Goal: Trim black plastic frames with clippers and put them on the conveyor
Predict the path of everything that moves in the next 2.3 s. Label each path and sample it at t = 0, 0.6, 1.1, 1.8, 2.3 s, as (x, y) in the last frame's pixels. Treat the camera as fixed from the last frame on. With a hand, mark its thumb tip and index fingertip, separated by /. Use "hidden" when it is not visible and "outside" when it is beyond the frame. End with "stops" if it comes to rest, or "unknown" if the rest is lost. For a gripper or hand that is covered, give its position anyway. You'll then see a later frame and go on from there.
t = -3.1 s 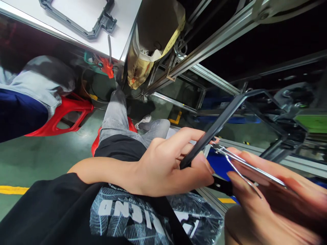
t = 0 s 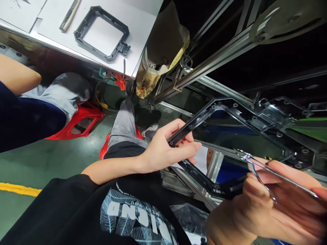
black plastic frame: (240, 146) (246, 147) (217, 152) (204, 149) (230, 181)
silver nail clippers: hidden hidden (230, 165) (271, 144) (267, 166)
left hand: (221, 152)/(187, 141) (202, 137)/(198, 137) (199, 127)/(190, 134) (177, 110)/(177, 129) (215, 128)/(213, 162)

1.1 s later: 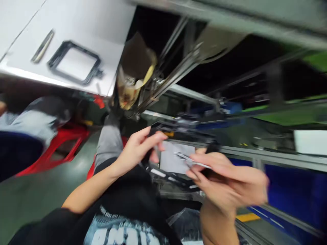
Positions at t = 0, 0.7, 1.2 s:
black plastic frame: (181, 153) (174, 152) (195, 176)
silver nail clippers: (192, 162) (211, 140) (213, 157)
left hand: (163, 135)/(162, 141) (148, 122)/(154, 138) (177, 133)/(185, 161)
right hand: (181, 164)/(189, 160) (210, 151)/(224, 137) (216, 162)/(224, 147)

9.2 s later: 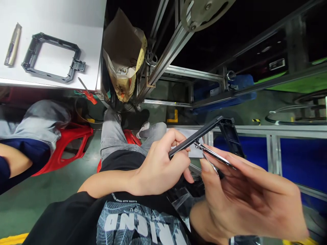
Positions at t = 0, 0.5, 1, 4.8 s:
black plastic frame: (209, 146) (211, 147) (204, 152) (133, 132)
left hand: (188, 154)/(185, 152) (190, 155)/(186, 153) (182, 148)/(181, 147) (122, 118)/(128, 111)

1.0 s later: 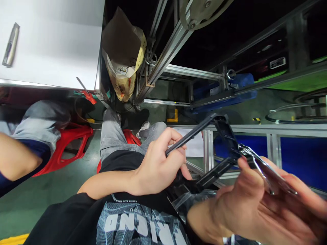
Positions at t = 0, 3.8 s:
black plastic frame: (203, 153) (131, 133)
left hand: (182, 149)/(180, 148) (120, 119)/(126, 112)

